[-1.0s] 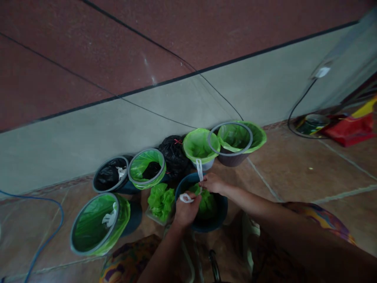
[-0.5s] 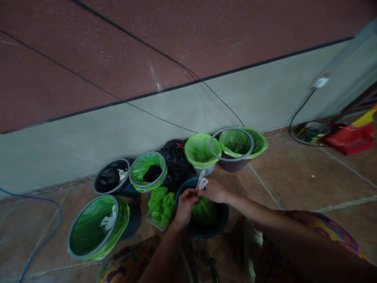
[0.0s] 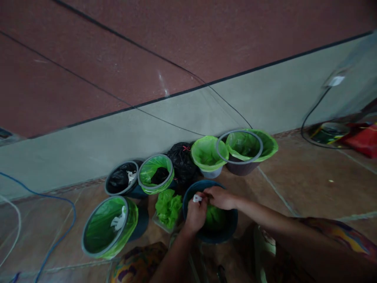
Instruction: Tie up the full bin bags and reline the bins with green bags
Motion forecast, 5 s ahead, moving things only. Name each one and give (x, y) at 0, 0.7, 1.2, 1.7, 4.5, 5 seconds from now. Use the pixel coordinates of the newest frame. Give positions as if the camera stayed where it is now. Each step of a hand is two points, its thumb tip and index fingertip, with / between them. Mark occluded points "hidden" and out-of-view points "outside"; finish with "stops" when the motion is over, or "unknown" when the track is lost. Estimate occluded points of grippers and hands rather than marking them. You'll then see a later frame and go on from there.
full green bag with white drawstring: (213, 215) (211, 214) (215, 215) (214, 214) (175, 155) (175, 156)
right hand: (209, 200)/(204, 202) (212, 201)/(210, 203) (207, 198)/(204, 203) (205, 196)/(206, 201) (169, 150)/(174, 143) unknown

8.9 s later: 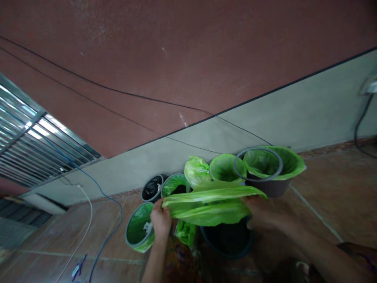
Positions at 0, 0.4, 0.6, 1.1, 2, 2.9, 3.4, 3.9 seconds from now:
empty green bin bag: (209, 203) (223, 227) (225, 224) (215, 215) (225, 215) (221, 217) (212, 207) (210, 192)
left hand: (165, 207)/(167, 199) (198, 204)/(203, 197) (199, 208)/(204, 197) (174, 216)/(176, 207) (183, 215)/(186, 204) (193, 214)/(191, 195) (169, 213)/(168, 205) (156, 214)/(156, 203)
right hand: (246, 222)/(237, 204) (213, 214)/(209, 198) (224, 196)/(216, 193) (257, 179)/(251, 181) (238, 185)/(234, 189) (230, 199)/(215, 193) (251, 191)/(239, 181) (263, 176)/(252, 161)

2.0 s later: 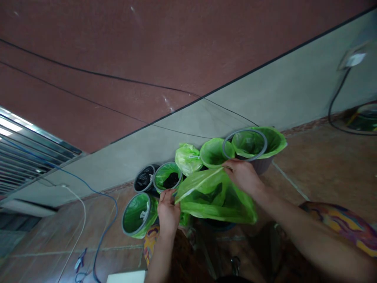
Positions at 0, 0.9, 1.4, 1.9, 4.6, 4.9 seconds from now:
empty green bin bag: (215, 197) (211, 198) (202, 191) (200, 177) (217, 208) (216, 210)
left hand: (175, 202)/(177, 191) (184, 199)/(181, 182) (161, 202)/(160, 194) (148, 205)/(147, 194) (207, 202)/(211, 199) (201, 199)/(201, 195)
right hand: (226, 167)/(223, 171) (219, 181)/(205, 177) (238, 171)/(228, 164) (249, 156)/(239, 142) (204, 189)/(207, 195) (216, 200)/(217, 202)

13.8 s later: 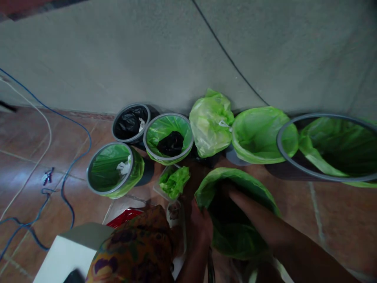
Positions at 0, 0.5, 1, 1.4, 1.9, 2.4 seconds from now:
left hand: (205, 210)/(197, 195) (205, 214)/(197, 195) (204, 209)/(192, 191) (206, 182)/(210, 181) (199, 175)/(202, 176) (196, 175)/(197, 172)

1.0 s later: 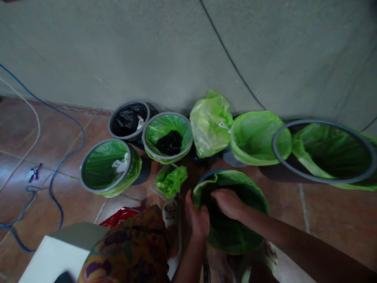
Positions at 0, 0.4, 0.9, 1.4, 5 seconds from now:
left hand: (201, 208)/(190, 190) (204, 181)/(208, 181) (197, 175)/(200, 176) (194, 174)/(195, 171) (223, 254)/(218, 254)
right hand: (219, 199)/(214, 202) (226, 170)/(223, 171) (227, 163)/(226, 167) (232, 161)/(229, 162) unknown

